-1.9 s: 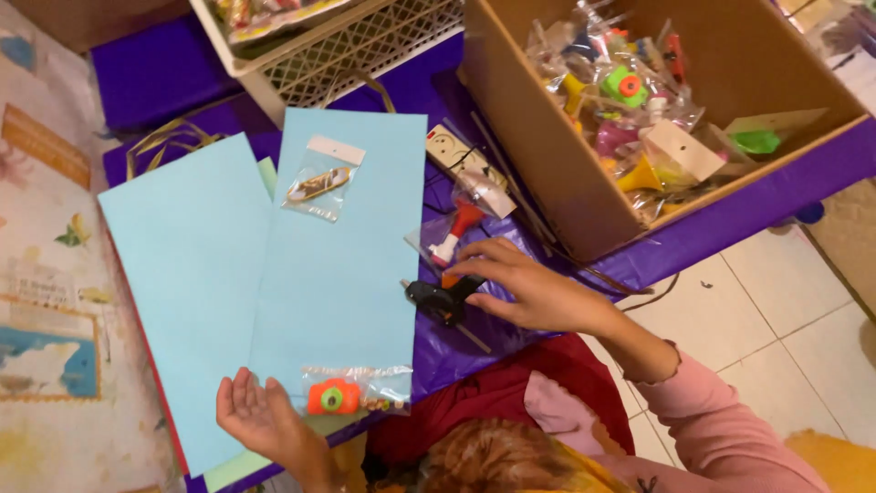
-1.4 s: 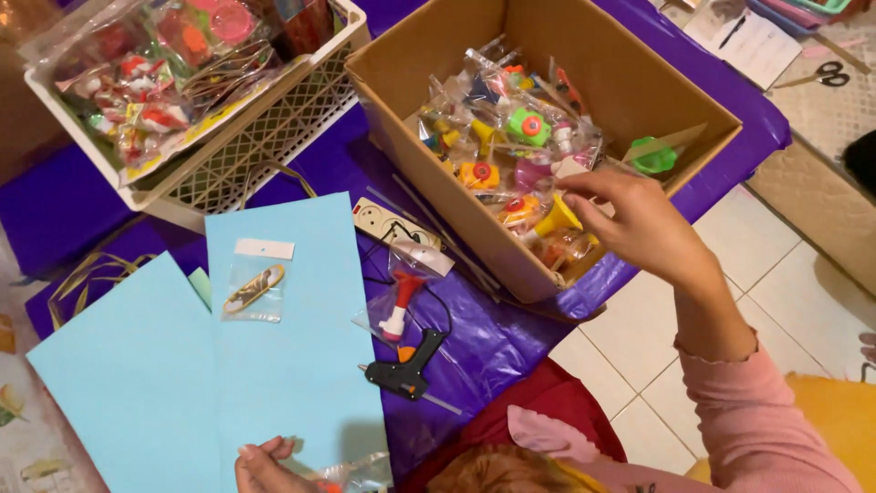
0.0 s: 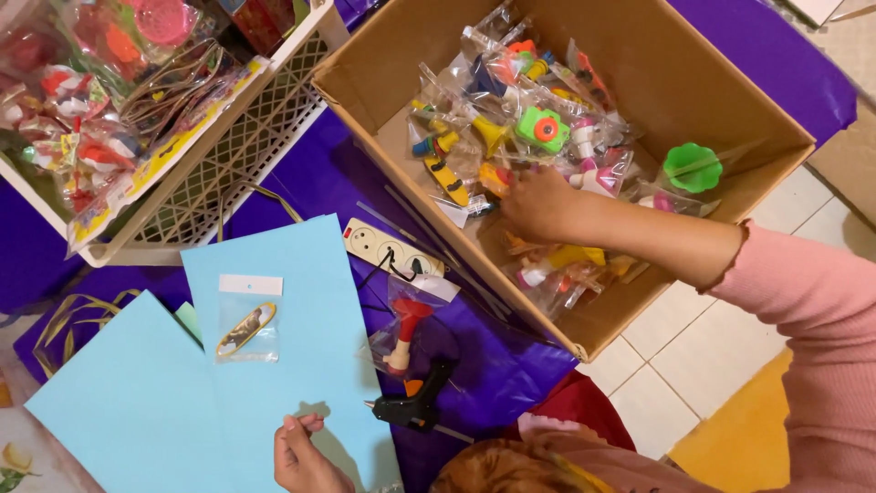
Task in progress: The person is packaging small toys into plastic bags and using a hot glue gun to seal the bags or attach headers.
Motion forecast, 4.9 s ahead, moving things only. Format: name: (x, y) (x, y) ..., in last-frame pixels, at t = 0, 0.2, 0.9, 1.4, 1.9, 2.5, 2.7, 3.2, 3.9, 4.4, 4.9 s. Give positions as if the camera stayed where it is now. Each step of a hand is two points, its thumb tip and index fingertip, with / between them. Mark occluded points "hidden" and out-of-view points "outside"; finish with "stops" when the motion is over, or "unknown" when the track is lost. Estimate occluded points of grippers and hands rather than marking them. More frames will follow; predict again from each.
bagged yellow toy with green rings: (434, 144) (434, 144) (434, 144) (434, 144) (434, 144) (398, 116) (403, 133) (338, 163) (289, 447) outside outside
left hand: (284, 423)/(314, 424) (286, 423)/(315, 424) (282, 431)/(313, 429) (277, 436)/(307, 433) (255, 455)/(287, 451) (241, 457)/(274, 448) (245, 457)/(280, 451) (261, 456)/(288, 446) (278, 481)/(273, 450) outside outside
right hand: (515, 218)/(528, 207) (514, 246)/(520, 230) (493, 233)/(469, 191) (490, 223)/(478, 211) (433, 153)/(425, 142) (425, 118)/(425, 115) (412, 118)/(412, 120) (384, 111)/(345, 104) (304, 434)/(257, 397) (288, 486)/(271, 469) outside

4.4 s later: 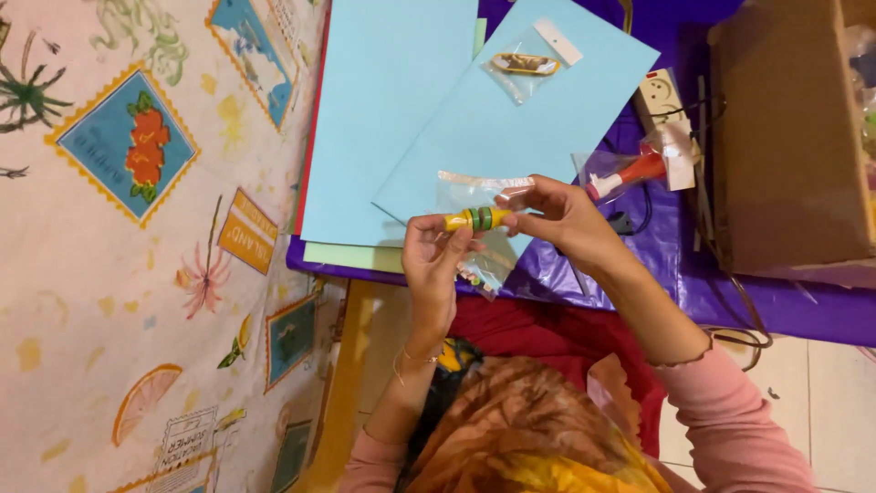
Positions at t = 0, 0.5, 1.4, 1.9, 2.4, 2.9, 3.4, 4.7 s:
bagged yellow toy with green rings: (479, 218) (420, 223) (408, 248) (384, 236) (386, 231) (385, 235) (389, 234) (399, 226)
left hand: (468, 228)/(447, 221) (410, 245)/(419, 236) (394, 204)/(402, 210) (387, 195)/(389, 201) (365, 194)/(367, 189) (373, 208)/(378, 199) (392, 221)/(389, 208) (399, 226)/(392, 212)
right hand: (507, 223)/(504, 200) (458, 213)/(448, 211) (444, 223)/(439, 227) (439, 215)/(424, 209) (432, 236)/(414, 218) (434, 232)/(415, 220) (430, 229)/(416, 217) (550, 217)/(522, 192)

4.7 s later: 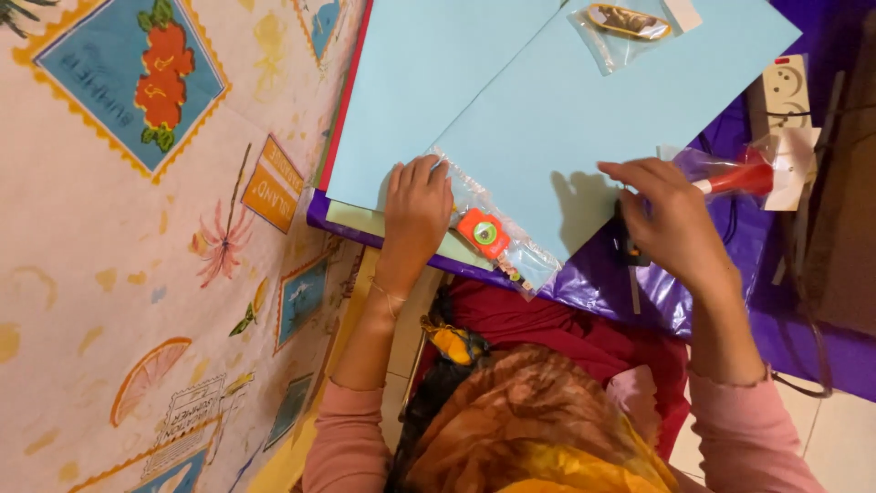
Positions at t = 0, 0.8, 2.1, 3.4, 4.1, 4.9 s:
black hot glue gun: (631, 244) (642, 237) (761, 146) (649, 131) (506, 132) (485, 113)
bagged red and white toy horn: (739, 178) (739, 178) (697, 188) (616, 91) (610, 87) (610, 87)
right hand: (628, 203)/(603, 169) (665, 263)/(657, 218) (746, 183)/(759, 142) (606, 153)/(622, 147) (486, 150)/(494, 172) (475, 140)/(484, 159)

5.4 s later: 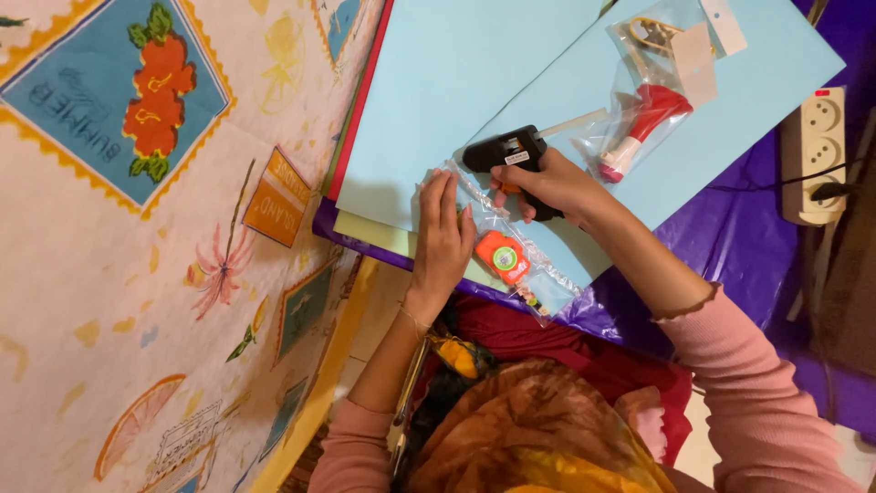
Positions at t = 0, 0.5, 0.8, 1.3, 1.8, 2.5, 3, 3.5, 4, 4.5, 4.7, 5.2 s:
left hand: (470, 205)/(457, 174) (471, 204)/(454, 165) (472, 202)/(454, 166) (470, 202)/(454, 164) (468, 201)/(453, 165) (470, 201)/(458, 170) (470, 201)/(459, 173) (469, 197)/(455, 169) (468, 195)/(461, 171) (464, 194)/(459, 172) (465, 194)/(459, 171) (461, 184)/(458, 166)
right hand: (493, 171)/(498, 188) (491, 173)/(498, 193) (492, 174)/(499, 194) (493, 176)/(501, 194) (495, 177)/(503, 193) (496, 176)/(506, 196) (498, 179)/(510, 199) (498, 179)/(511, 200) (500, 181)/(513, 199) (501, 183)/(515, 204) stops

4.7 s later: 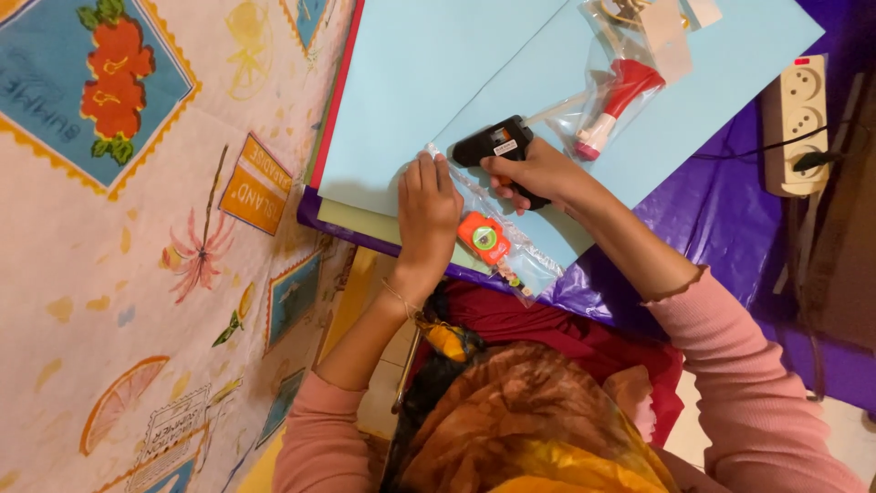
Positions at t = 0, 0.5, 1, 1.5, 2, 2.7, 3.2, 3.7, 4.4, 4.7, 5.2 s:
bagged yellow toy with green rings: (460, 183) (460, 183) (458, 184) (455, 182) (448, 177) (447, 178) (445, 173) (444, 174) (440, 175) (439, 175) (432, 167)
black hot glue gun: (498, 145) (499, 146) (502, 147) (503, 150) (505, 153) (508, 154) (512, 154) (512, 155) (515, 162) stops
left hand: (448, 179)/(441, 157) (444, 170)/(440, 152) (455, 180)/(445, 157) (455, 180)/(447, 159) (459, 181)/(450, 161) (457, 185)/(452, 165) (459, 183)/(452, 162) (460, 190)/(454, 166) (452, 192)/(452, 168) (456, 190)/(454, 169) (468, 193)/(459, 176)
right hand: (481, 166)/(498, 186) (485, 166)/(500, 186) (485, 166)/(502, 187) (488, 170)/(501, 189) (488, 173)/(504, 193) (492, 174)/(507, 193) (495, 176)/(509, 195) (496, 176)/(511, 195) stops

